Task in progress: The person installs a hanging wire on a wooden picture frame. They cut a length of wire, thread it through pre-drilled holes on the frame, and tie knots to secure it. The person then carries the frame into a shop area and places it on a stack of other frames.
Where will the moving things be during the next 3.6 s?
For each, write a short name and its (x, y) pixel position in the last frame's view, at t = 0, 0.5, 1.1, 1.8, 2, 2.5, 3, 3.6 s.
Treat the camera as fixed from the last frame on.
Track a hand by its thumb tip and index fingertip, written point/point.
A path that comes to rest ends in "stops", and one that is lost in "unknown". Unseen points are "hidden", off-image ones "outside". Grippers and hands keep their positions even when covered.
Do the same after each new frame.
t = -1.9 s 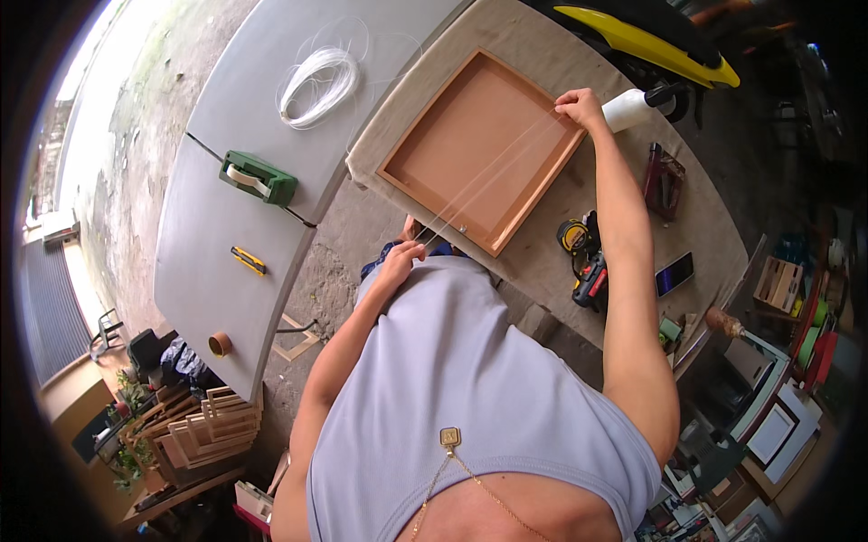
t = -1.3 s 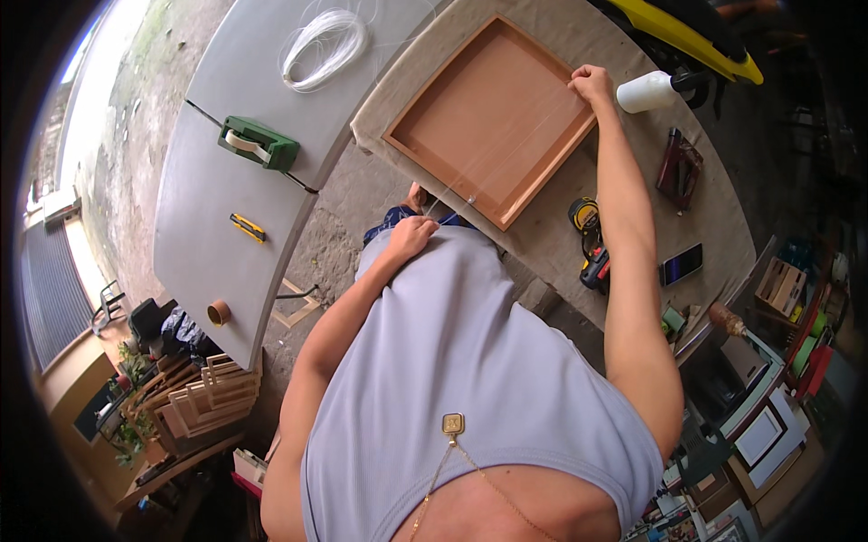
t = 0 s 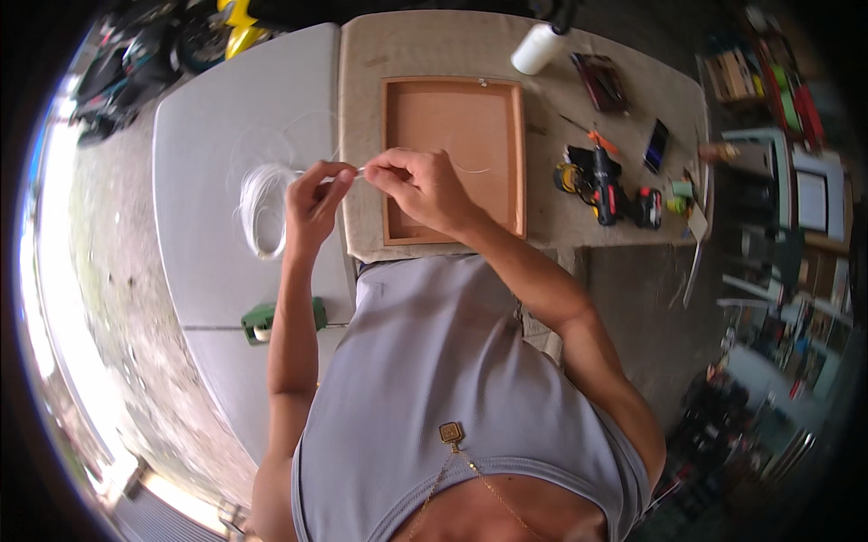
length of thin white wire: (364, 171) (437, 163) (445, 162) (452, 161) (452, 161) (439, 160) (408, 171) (399, 174)
large yellow utility knife: hidden hidden hidden (587, 207) (584, 225) (548, 199) (429, 173) (407, 159)
left hand: (352, 175)/(353, 174) (357, 174)/(357, 163) (326, 189)/(333, 189) (378, 186)/(383, 189) (375, 187)/(379, 188) (388, 181)/(386, 183) (362, 157)/(358, 158) (362, 154)/(357, 155)
right hand: (371, 178)/(369, 172) (362, 160)/(356, 156) (571, 228)/(578, 237) (574, 218)/(610, 211) (567, 236)/(598, 224) (546, 220)/(536, 221) (456, 199)/(455, 163) (461, 183)/(429, 161)

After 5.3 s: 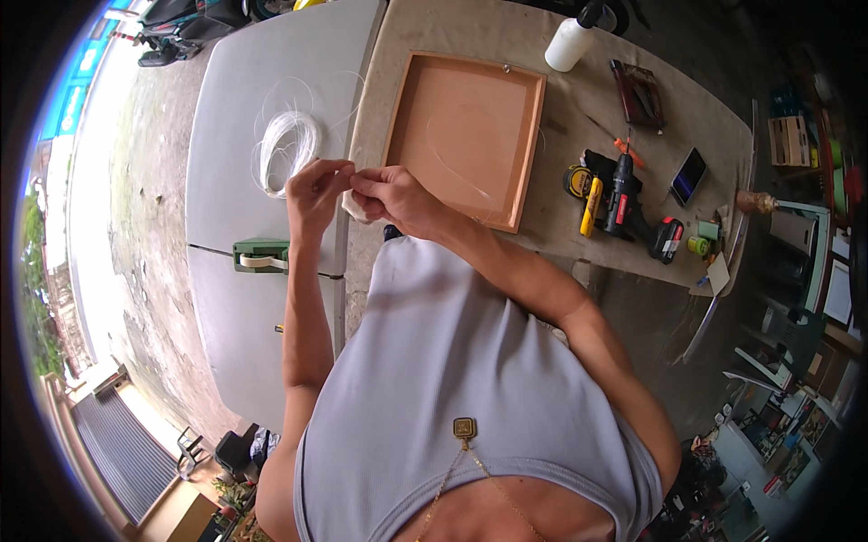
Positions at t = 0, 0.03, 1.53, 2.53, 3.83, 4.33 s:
length of thin white wire: (434, 142) (437, 149) (599, 221) (530, 108) (500, 157) (495, 158)
left hand: (342, 171)/(340, 161) (337, 174)/(335, 163) (534, 260)/(560, 238) (527, 111)/(526, 121) (500, 86)/(511, 85) (499, 75)/(511, 68)
right hand: (355, 176)/(346, 190) (358, 181)/(350, 195) (659, 171)/(645, 165) (540, 108)/(530, 105) (511, 102)/(508, 110) (507, 95)/(505, 106)

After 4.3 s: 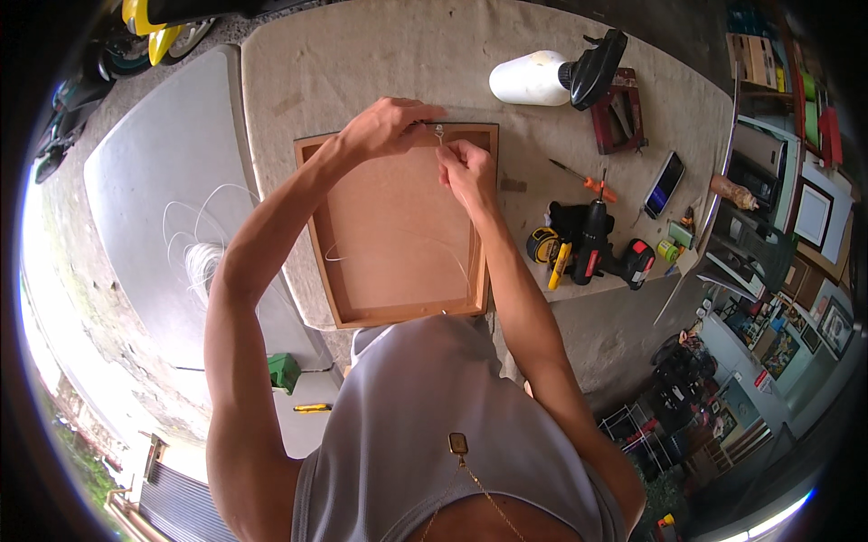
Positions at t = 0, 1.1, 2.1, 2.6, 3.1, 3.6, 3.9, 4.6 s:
length of thin white wire: (445, 247) (441, 191) (436, 212) (444, 216) (446, 222) (450, 222) (444, 210) (492, 218)
left hand: (424, 129)/(440, 112) (399, 305)/(405, 298) (426, 265)/(431, 266) (424, 276)/(423, 275) (444, 283)/(448, 278) (430, 279)/(426, 270) (442, 278)/(445, 270) (412, 299)/(417, 265)
right hand: (440, 148)/(440, 161) (443, 240)/(431, 250) (440, 254)/(431, 249) (451, 253)/(445, 256) (444, 260)/(438, 261) (482, 258)/(485, 238) (449, 249)/(440, 243) (512, 239)/(517, 234)

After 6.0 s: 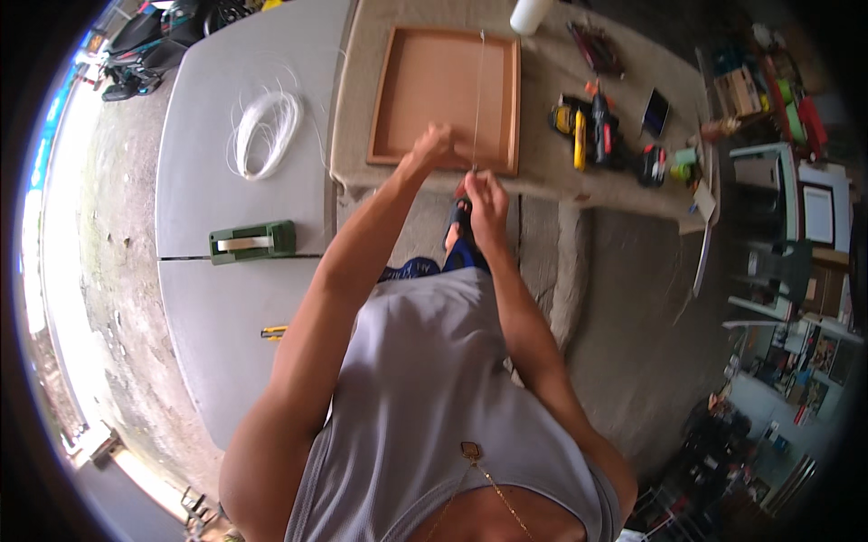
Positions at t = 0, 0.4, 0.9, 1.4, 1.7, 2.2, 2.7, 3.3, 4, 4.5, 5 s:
length of thin white wire: (477, 108) (490, 107) (506, 93) (502, 95) (494, 92) (499, 54) (504, 66) (497, 61) (489, 48) (532, 43) (499, 51)
left hand: (466, 166)/(470, 142) (487, 157)/(492, 160) (513, 165)/(509, 168) (500, 160)/(496, 167) (465, 143)/(467, 148) (486, 147)/(484, 144) (509, 120)/(504, 127) (492, 101)/(490, 107) (473, 74)/(476, 77) (496, 106)/(488, 108) (485, 111)/(489, 106)
right hand: (472, 178)/(468, 189) (494, 198)/(493, 196) (515, 152)/(508, 161) (504, 150)/(502, 160) (486, 151)/(481, 162) (497, 80)/(492, 102) (540, 127)/(532, 150) (479, 157)/(480, 174) (460, 122)/(469, 153) (558, 65)/(547, 88) (511, 77)/(498, 102)

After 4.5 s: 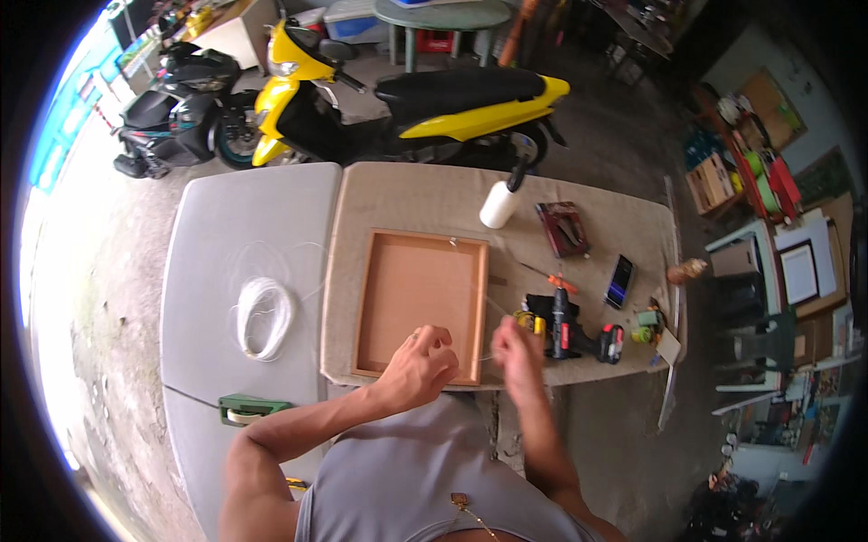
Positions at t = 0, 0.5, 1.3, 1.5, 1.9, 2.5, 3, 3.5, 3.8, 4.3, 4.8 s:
length of thin white wire: (486, 298) (456, 307) (460, 299) (458, 297) (454, 303) (458, 314) (458, 308) (449, 318) (452, 315) (452, 322) (491, 317)
left hand: (451, 370)/(445, 368) (442, 374)/(446, 367) (465, 377)/(463, 374) (461, 368)/(458, 367) (459, 354)/(459, 361) (447, 352)/(448, 356) (445, 379)/(445, 374) (430, 376)/(433, 374) (429, 387)/(434, 384) (441, 380)/(440, 381) (450, 395)/(456, 388)
right hand: (507, 322)/(495, 346) (465, 339)/(455, 354) (467, 327)/(462, 345) (491, 307)/(487, 327) (484, 362)/(481, 372) (456, 386)/(455, 393) (469, 333)/(459, 347) (454, 371)/(449, 379) (454, 344)/(448, 366) (426, 409)/(434, 413) (490, 346)/(481, 367)

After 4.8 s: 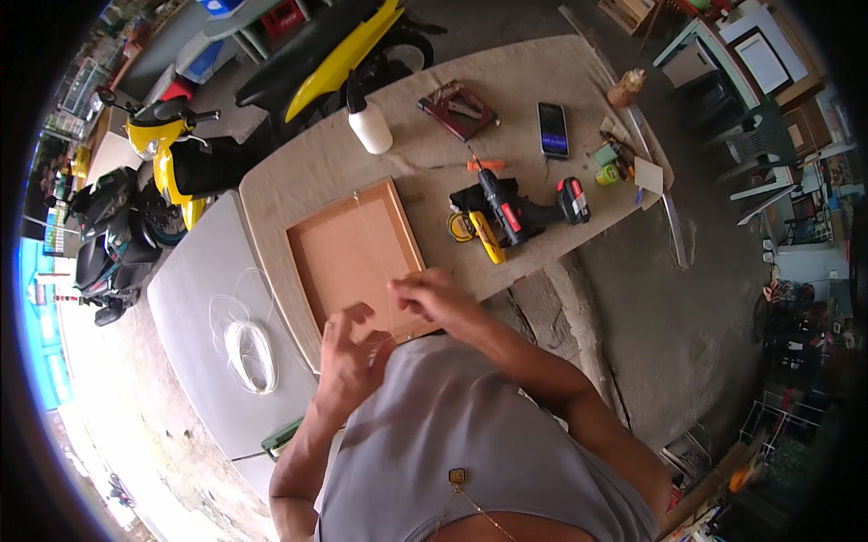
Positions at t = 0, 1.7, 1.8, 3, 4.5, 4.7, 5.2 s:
length of thin white wire: (378, 255) (361, 275) (358, 275) (337, 283) (337, 291) (347, 285) (367, 250)
left hand: (385, 352)/(384, 343) (386, 358)/(383, 353) (382, 354)/(380, 351) (399, 364)/(392, 364) (379, 352)/(383, 358) (376, 367)/(373, 367) (383, 350)/(380, 341)
right hand: (392, 284)/(398, 309) (392, 302)/(405, 323) (393, 312)/(405, 331) (380, 333)/(368, 322) (387, 359)/(372, 358) (376, 347)/(368, 343) (388, 330)/(391, 328)

